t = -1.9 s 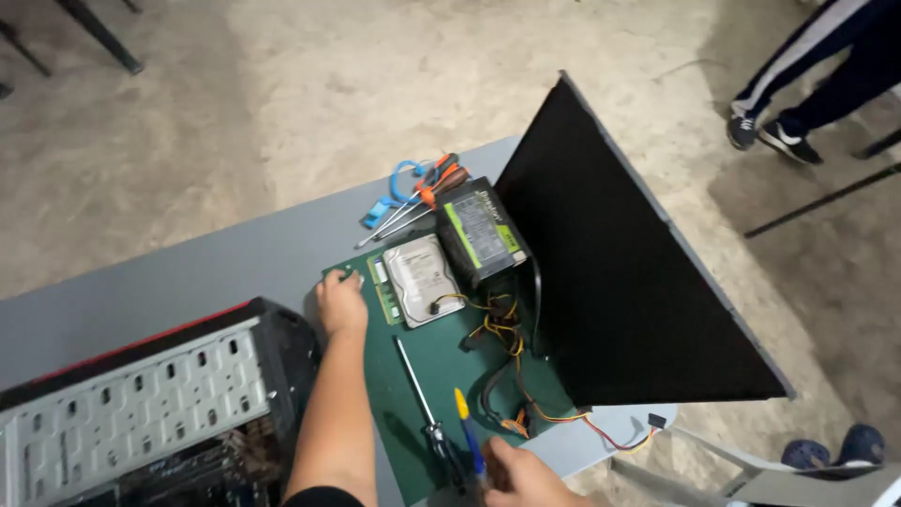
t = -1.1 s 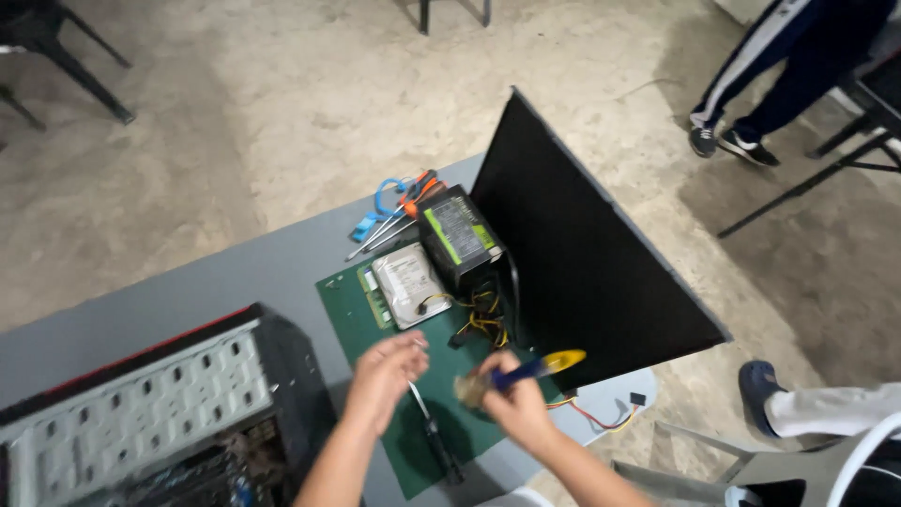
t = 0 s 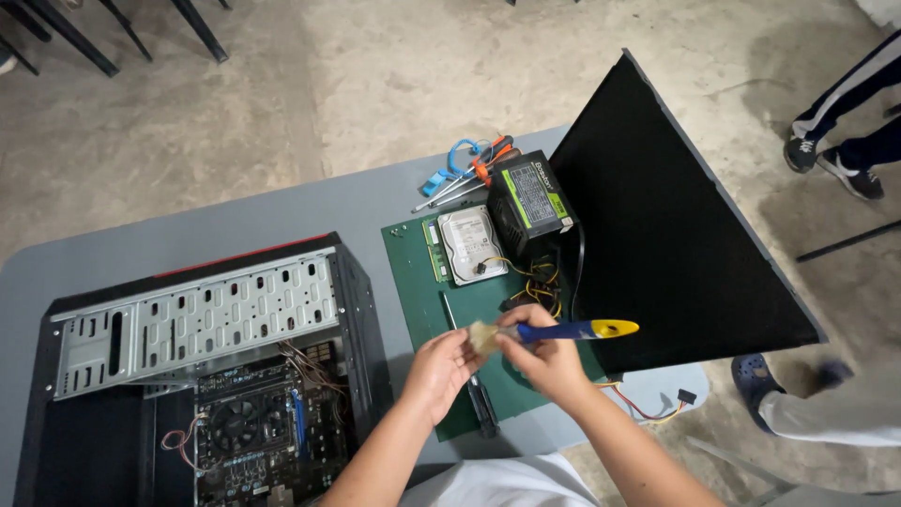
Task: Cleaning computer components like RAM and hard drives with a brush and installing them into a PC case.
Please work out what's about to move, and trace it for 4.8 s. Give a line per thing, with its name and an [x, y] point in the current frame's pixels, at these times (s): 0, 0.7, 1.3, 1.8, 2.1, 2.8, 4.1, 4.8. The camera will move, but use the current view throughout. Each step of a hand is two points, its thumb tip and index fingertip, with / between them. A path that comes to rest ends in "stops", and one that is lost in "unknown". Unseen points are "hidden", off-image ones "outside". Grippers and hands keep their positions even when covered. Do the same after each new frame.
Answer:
blue and yellow paintbrush: [555, 332] [582, 314] [541, 336] [527, 343] [543, 331] [554, 329] [532, 331] [528, 342]
silver coin cell battery: [472, 338] [470, 334] [466, 364] [464, 363] [463, 362] [461, 360] hidden [464, 352]
left hand: [465, 332]/[479, 331] [460, 337]/[474, 332] [467, 344]/[486, 340] [457, 339]/[483, 340] [472, 367]/[486, 344] [456, 362]/[467, 359] [453, 350]/[461, 350] [466, 351]/[466, 352]
right hand: [499, 337]/[503, 327] [527, 323]/[532, 312] [495, 352]/[501, 342] [482, 363]/[485, 350] [497, 347]/[503, 336] [504, 346]/[510, 335] [487, 350]/[491, 337] [485, 365]/[487, 353]

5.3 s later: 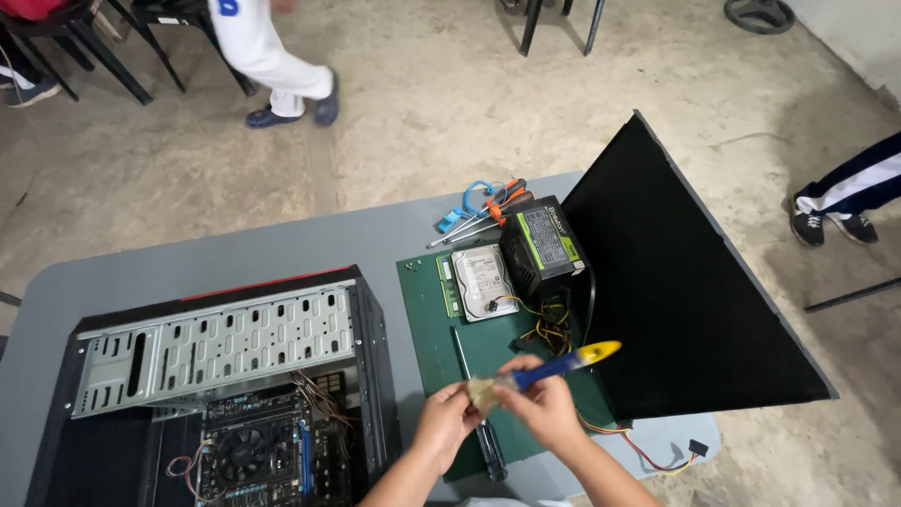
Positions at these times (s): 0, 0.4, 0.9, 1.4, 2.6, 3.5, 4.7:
blue and yellow paintbrush: [545, 372] [540, 369] [558, 358] [545, 363] [557, 365] [463, 401] [510, 418]
left hand: [476, 391]/[483, 383] [472, 387]/[479, 386] [470, 378]/[477, 371] [469, 363]/[480, 357] [472, 393]/[482, 383] [372, 421]/[382, 415] [430, 449]/[436, 440]
right hand: [494, 391]/[499, 375] [501, 385]/[503, 374] [510, 369]/[516, 359] [501, 369]/[505, 359] [502, 386]/[509, 370] [396, 411]/[404, 392] [461, 443]/[467, 426]

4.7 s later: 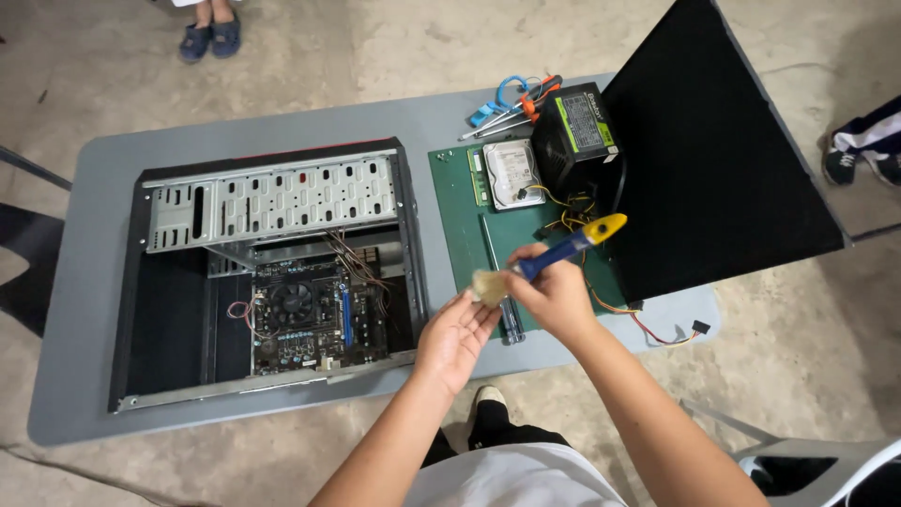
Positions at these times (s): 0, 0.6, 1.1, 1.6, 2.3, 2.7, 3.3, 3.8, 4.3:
blue and yellow paintbrush: [552, 255] [536, 245] [550, 244] [555, 244] [572, 245] [563, 244] [540, 233] [511, 242] [507, 250]
silver coin cell battery: hidden [462, 281] [465, 275] [476, 273] [484, 273] [461, 274] hidden hidden hidden
left hand: [473, 288]/[477, 284] [461, 275]/[466, 273] [461, 272]/[467, 259] [476, 275]/[474, 263] [477, 272]/[483, 271] [462, 273]/[459, 268] [352, 320]/[358, 320] [354, 319]/[350, 318] [366, 309]/[361, 313]
right hand: [505, 275]/[512, 261] [499, 269]/[500, 253] [497, 261]/[500, 248] [499, 261]/[501, 257] [518, 254]/[523, 242] [512, 260]/[510, 250] [479, 249]/[487, 236] [446, 257]/[457, 243] [440, 260]/[454, 248]

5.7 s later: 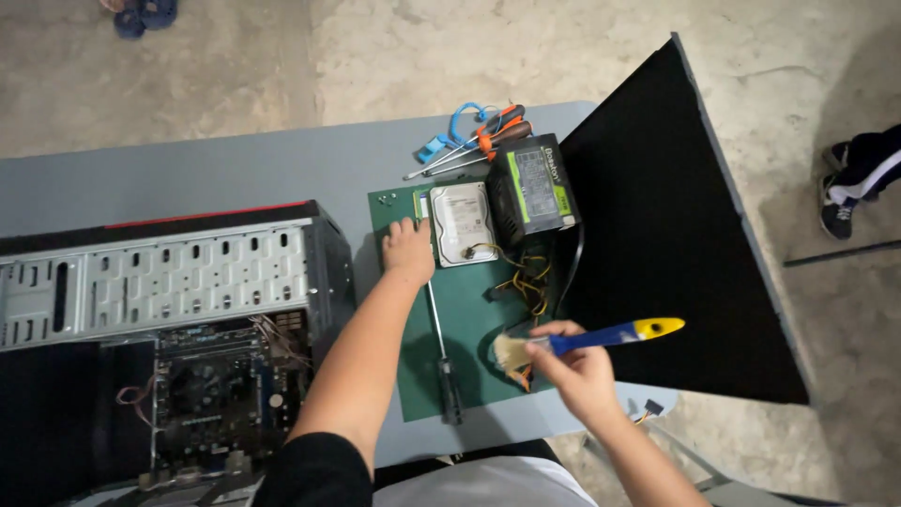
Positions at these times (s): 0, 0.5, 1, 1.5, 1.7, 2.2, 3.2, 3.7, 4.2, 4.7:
blue and yellow paintbrush: [591, 338] [605, 330] [617, 327] [591, 319] [555, 312] [507, 319] [530, 313] [539, 310] [540, 318] [535, 333]
green RAM stick: [422, 218] [419, 229] [408, 231] [443, 262] [472, 317] [446, 328] [450, 344] [453, 350] stops
left hand: [418, 253]/[425, 222] [435, 261]/[422, 239] [405, 249]/[403, 237] [443, 271]/[440, 264] [465, 327]/[467, 317] [432, 344]/[446, 324] [432, 356]/[442, 334] [436, 362]/[451, 337] [434, 361]/[449, 338] [438, 366]/[452, 344]
right hand: [530, 349]/[533, 339] [551, 345]/[551, 335] [563, 341]/[563, 332] [528, 332]/[530, 312] [496, 321]/[496, 309] [456, 342]/[453, 331] [489, 307]/[488, 296] [495, 305]/[496, 294] [492, 312]/[492, 301] [485, 340]/[485, 327]

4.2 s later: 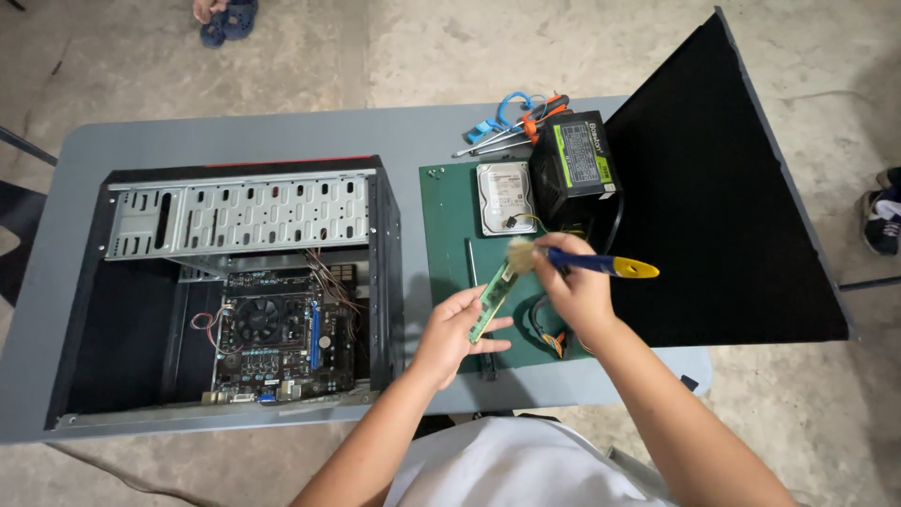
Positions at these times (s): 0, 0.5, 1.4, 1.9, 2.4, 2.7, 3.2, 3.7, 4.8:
blue and yellow paintbrush: [583, 262] [576, 275] [558, 321] [546, 345] [562, 343] [558, 352] [551, 367] [558, 365] [599, 300]
green RAM stick: [494, 294] [496, 300] [498, 300] [501, 298] [505, 298] [504, 298] [508, 302] [508, 302] [502, 311]
left hand: [479, 302]/[492, 286] [481, 309]/[494, 294] [484, 313]/[491, 290] [475, 303]/[488, 291] [480, 301]/[494, 288] [482, 301]/[495, 289] [481, 306]/[493, 294] [483, 305]/[495, 290] [501, 317]/[499, 299]
right hand: [537, 255]/[537, 246] [529, 280]/[529, 269] [514, 320]/[513, 312] [516, 346]/[513, 331] [512, 341]/[513, 333] [502, 349]/[510, 341] [493, 360]/[494, 351] [495, 365]/[499, 359] [548, 301]/[547, 288]

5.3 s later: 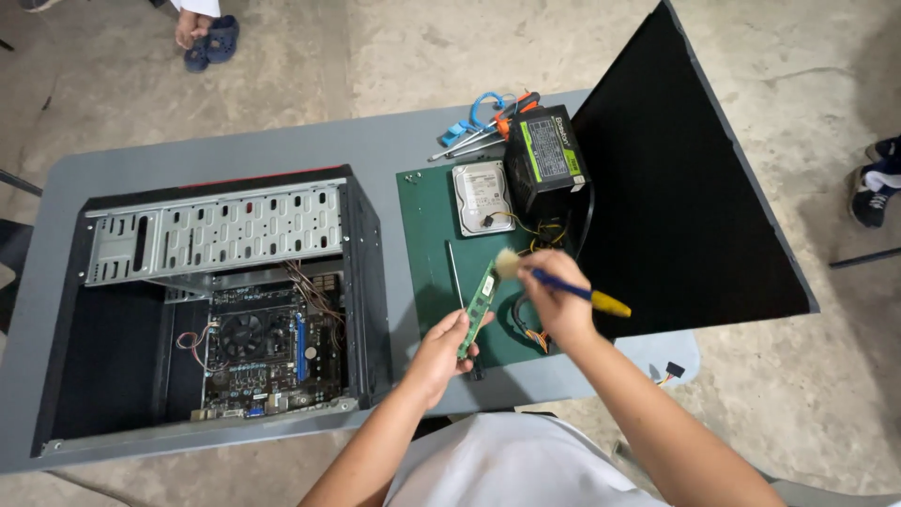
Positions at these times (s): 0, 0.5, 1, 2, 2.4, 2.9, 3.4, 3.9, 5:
blue and yellow paintbrush: [562, 284] [549, 272] [462, 295] [438, 271] [438, 271] [438, 271] [438, 271] [438, 271] hidden
green RAM stick: [479, 308] [475, 313] [421, 316] [386, 323] [249, 319] [243, 303] [253, 301] stops
left hand: [466, 313]/[477, 308] [462, 316]/[475, 312] [413, 334]/[429, 313] [434, 340]/[390, 314] [220, 329]/[214, 310] [208, 312]/[213, 307] [213, 305]/[220, 299] [214, 314]/[219, 308] [214, 315]/[220, 309]
right hand: [519, 272]/[520, 269] [512, 268]/[516, 265] [459, 322]/[464, 298] [435, 360]/[417, 314] [296, 326]/[292, 318] [289, 298]/[283, 291] [296, 299]/[297, 292] stops

